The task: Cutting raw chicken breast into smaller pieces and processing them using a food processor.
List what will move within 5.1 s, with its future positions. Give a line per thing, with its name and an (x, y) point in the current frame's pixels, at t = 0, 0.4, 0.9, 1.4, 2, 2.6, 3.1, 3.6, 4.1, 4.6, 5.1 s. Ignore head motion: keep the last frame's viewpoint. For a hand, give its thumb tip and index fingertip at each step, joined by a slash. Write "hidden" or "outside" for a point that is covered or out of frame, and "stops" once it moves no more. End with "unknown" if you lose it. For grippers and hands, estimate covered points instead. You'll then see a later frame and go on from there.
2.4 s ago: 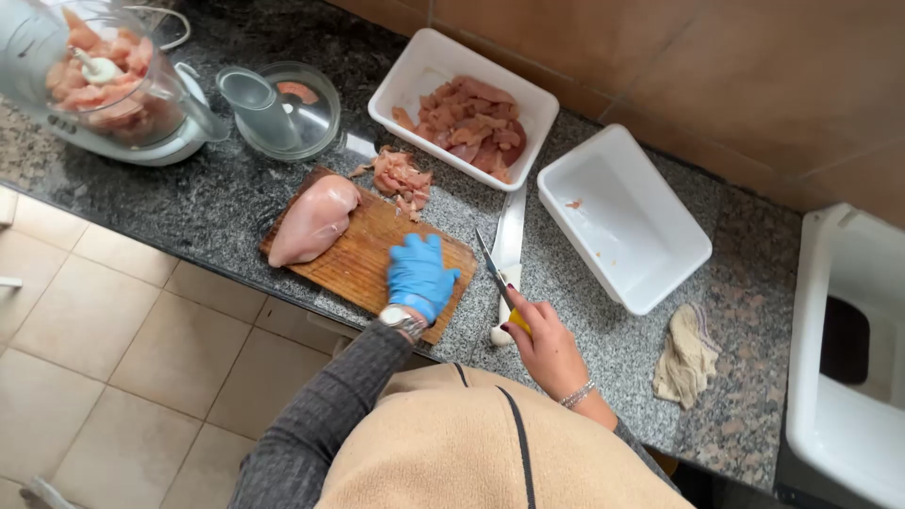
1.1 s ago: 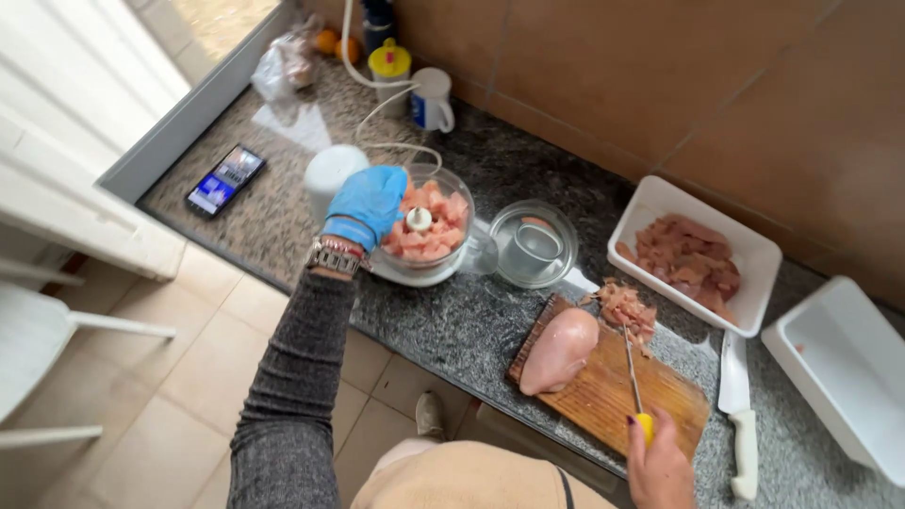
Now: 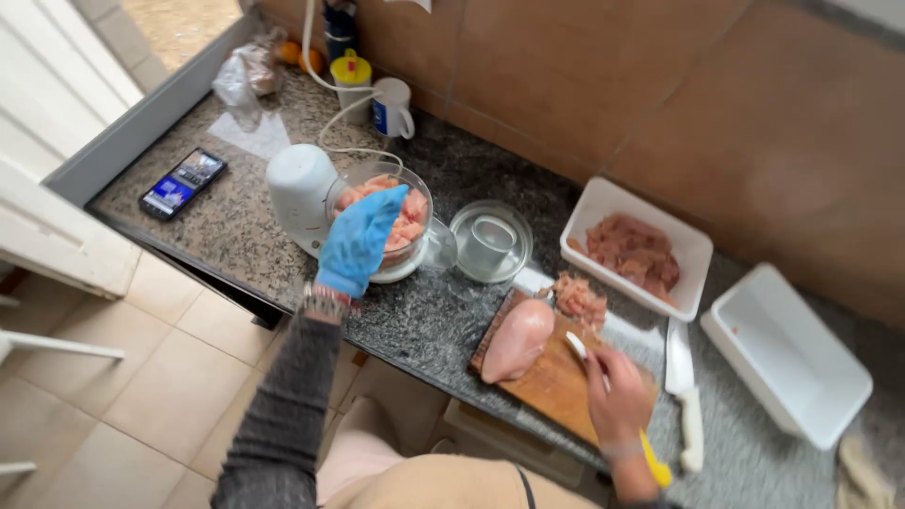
yellow-handled knife: (622, 410) (581, 408) stops
clear food processor lid with feed tube: (489, 242) (481, 243) (469, 182) (422, 197) (379, 205) (374, 209) (375, 208) (372, 211) (370, 218) (368, 214) (349, 200)
left hand: (396, 205)/(400, 193) (313, 190)/(346, 185) (327, 148)/(348, 138) (344, 170)/(363, 171) (293, 209)/(284, 184) (311, 221)/(312, 191) (333, 251)/(313, 188) (333, 251)/(316, 178) (314, 251)/(331, 169) (318, 245)/(337, 154) (295, 247)/(295, 225)
right hand: (588, 358)/(591, 354) (468, 255)/(481, 211) (445, 219)/(435, 170) (377, 205)/(452, 131) (377, 187)/(390, 132) (374, 193)/(381, 134) (377, 192)/(385, 135) (381, 200)/(394, 149) (385, 209)/(399, 168) (391, 206)/(415, 177) (353, 176)/(383, 145)

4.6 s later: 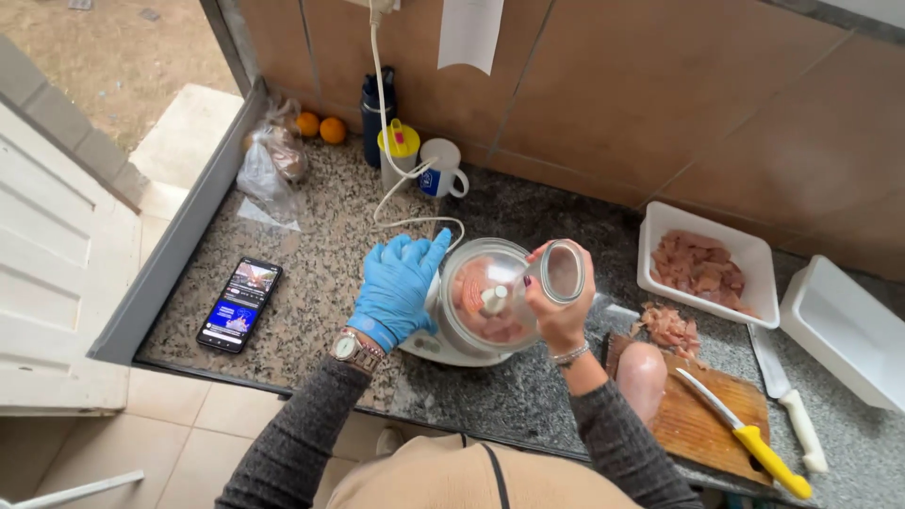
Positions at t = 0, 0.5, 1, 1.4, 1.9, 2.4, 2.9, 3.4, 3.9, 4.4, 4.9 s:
left hand: (435, 328)/(443, 230) (421, 340)/(421, 319) (434, 377)/(437, 346) (464, 392)/(436, 348) (468, 400)/(439, 354) (465, 399)/(436, 351) (462, 400)/(432, 356) (464, 400)/(437, 353) (464, 401)/(447, 357) (463, 401)/(441, 355) (462, 401)/(438, 352)
right hand: (529, 279)/(553, 244) (504, 263)/(520, 220) (499, 267)/(515, 232) (500, 258)/(515, 241) (496, 256)/(513, 238) (495, 259)/(513, 241) (493, 263)/(511, 242) (497, 266)/(514, 259) (499, 264)/(513, 250) stops

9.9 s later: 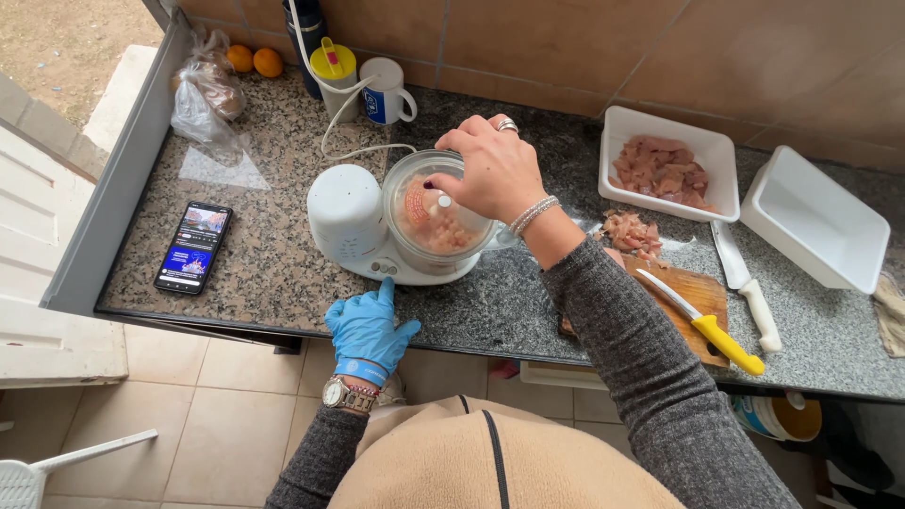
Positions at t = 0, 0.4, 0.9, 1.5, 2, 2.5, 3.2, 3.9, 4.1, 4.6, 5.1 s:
left hand: (418, 326)/(386, 278) (418, 326)/(387, 277) (418, 328)/(386, 279) (417, 329)/(388, 277) (417, 326)/(379, 272) (403, 316)/(366, 268) (396, 311)/(366, 270) (394, 310)/(366, 273) stops

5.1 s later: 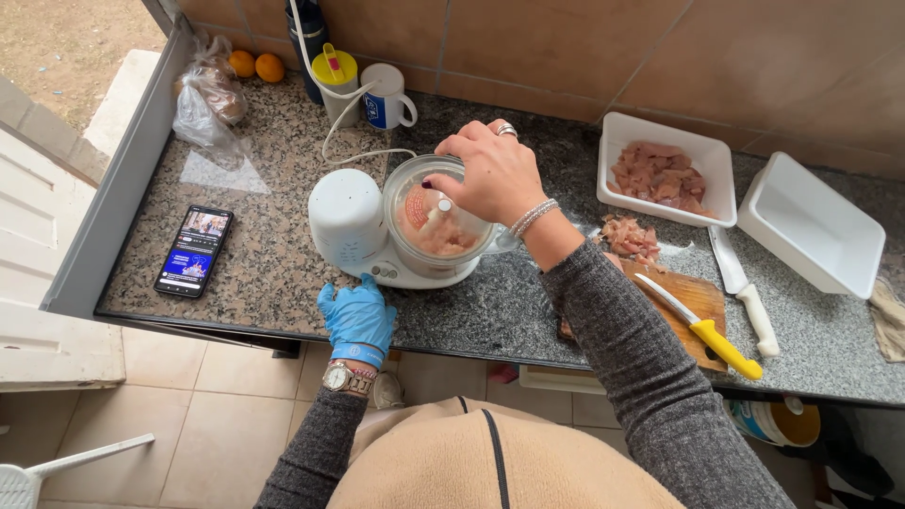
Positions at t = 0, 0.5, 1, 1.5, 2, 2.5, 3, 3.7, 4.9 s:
left hand: (389, 308)/(365, 281) (389, 308)/(364, 274) (389, 309)/(364, 278) (389, 309)/(365, 272) (389, 310)/(365, 272) (388, 306)/(365, 273) (390, 307)/(367, 274) (389, 305)/(367, 274) (394, 319)/(379, 265)

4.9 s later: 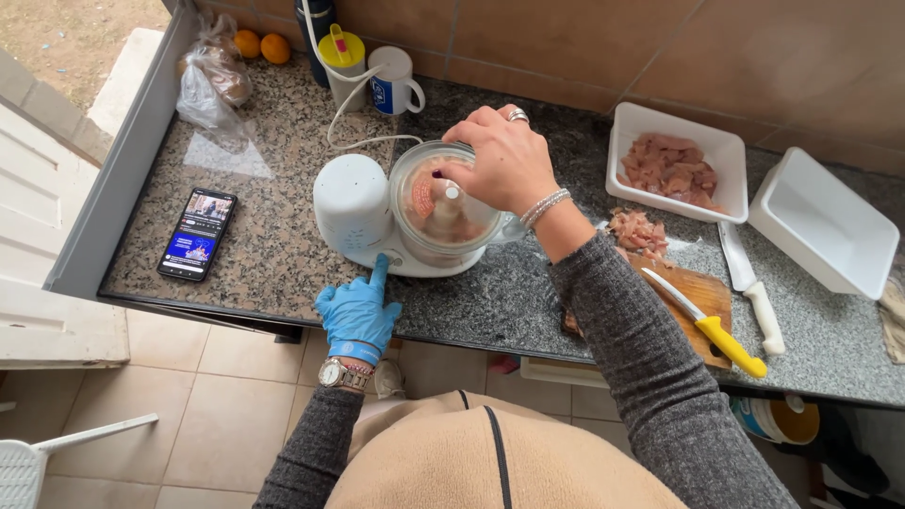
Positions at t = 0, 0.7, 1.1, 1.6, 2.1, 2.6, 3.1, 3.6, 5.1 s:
clear food processor lid with feed tube: (448, 195) (450, 195) (449, 196) (450, 196) (450, 195) (449, 195) (449, 195) (449, 194) (461, 165)
left hand: (397, 309)/(383, 255) (399, 301)/(380, 256) (398, 298)/(380, 256) (398, 298)/(381, 257) (398, 298)/(382, 258) (397, 298)/(382, 257) (396, 299)/(382, 258) (396, 299)/(381, 257) (387, 171)/(367, 120)
right hand: (445, 169)/(450, 145) (444, 171)/(449, 147) (441, 170)/(450, 148) (442, 173)/(450, 148) (441, 169)/(450, 147) (442, 172)/(449, 146) (442, 173)/(450, 147) (443, 171)/(449, 146) (486, 131)/(500, 84)

